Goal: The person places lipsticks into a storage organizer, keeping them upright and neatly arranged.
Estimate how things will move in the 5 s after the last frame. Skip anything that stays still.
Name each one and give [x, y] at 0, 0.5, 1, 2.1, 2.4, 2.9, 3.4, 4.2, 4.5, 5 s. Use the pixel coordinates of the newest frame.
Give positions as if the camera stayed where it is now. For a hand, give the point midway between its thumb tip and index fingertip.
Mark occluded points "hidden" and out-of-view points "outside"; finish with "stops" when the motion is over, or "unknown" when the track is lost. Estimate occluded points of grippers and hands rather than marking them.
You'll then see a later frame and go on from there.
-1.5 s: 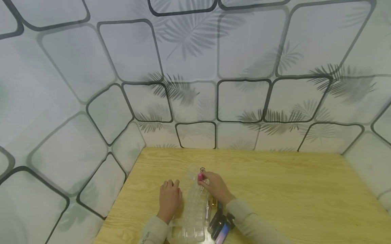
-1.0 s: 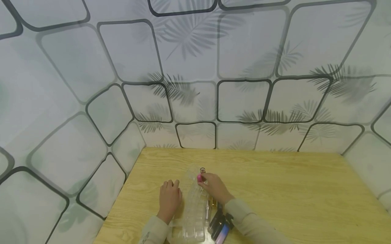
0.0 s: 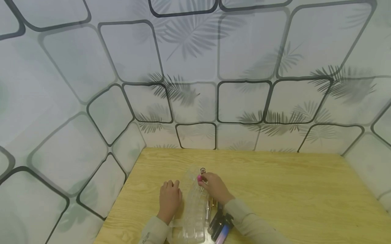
round black lipstick: hidden [220, 202] [220, 202] [220, 202] [220, 202] [220, 202] [220, 198] [220, 194] stops
right hand: [199, 182] [203, 181] [209, 182] [220, 189] [220, 191] [220, 194] stops

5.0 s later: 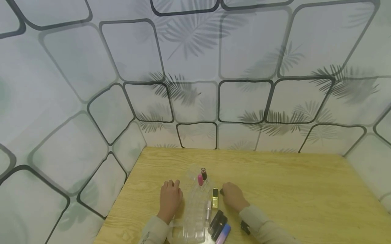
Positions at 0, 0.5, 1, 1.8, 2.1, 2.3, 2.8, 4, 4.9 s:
round black lipstick: [222, 192] [222, 194] [222, 195] [222, 195] [222, 195] [222, 194] [224, 191] [226, 185] [213, 181]
right hand: [224, 192] [224, 193] [226, 193] [226, 193] [226, 193] [226, 193] [224, 192] [222, 187] [209, 183]

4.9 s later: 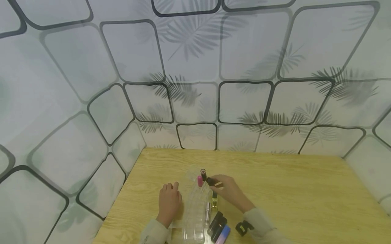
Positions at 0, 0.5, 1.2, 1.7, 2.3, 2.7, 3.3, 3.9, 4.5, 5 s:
round black lipstick: [213, 182] [209, 181] [202, 181] [199, 181] [197, 183] stops
right hand: [209, 184] [205, 183] [200, 183] [197, 182] [195, 184] [196, 185] [196, 185] [195, 187] stops

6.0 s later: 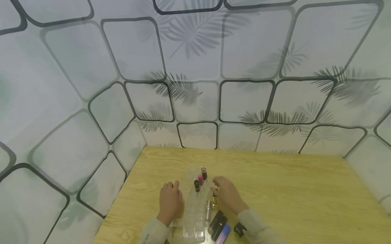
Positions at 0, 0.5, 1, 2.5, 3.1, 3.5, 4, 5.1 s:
square gold and black lipstick: [215, 199] [215, 199] [216, 196] [216, 193] [215, 194] [215, 195] [217, 192] [213, 189]
right hand: [212, 185] [215, 189] [215, 196] [218, 196] [219, 198] [220, 198] [217, 196] [213, 189]

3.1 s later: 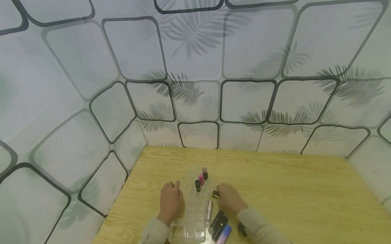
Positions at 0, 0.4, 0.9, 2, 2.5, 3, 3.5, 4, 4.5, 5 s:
square gold and black lipstick: [216, 195] [216, 195] [217, 192] [214, 189] [210, 186] [203, 187] [201, 187] [199, 188] stops
right hand: [220, 198] [221, 198] [217, 196] [214, 189] [210, 188] [204, 189] [200, 189] [199, 189] stops

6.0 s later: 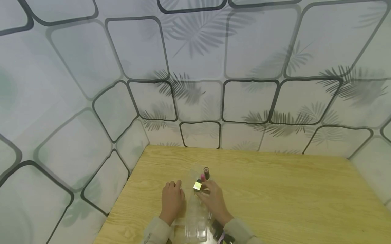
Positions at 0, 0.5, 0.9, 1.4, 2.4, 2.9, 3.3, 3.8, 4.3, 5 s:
right hand: [197, 189] [196, 191] [196, 192] [196, 193] [197, 193] [198, 193] [199, 193] [201, 196] [208, 200] [218, 210]

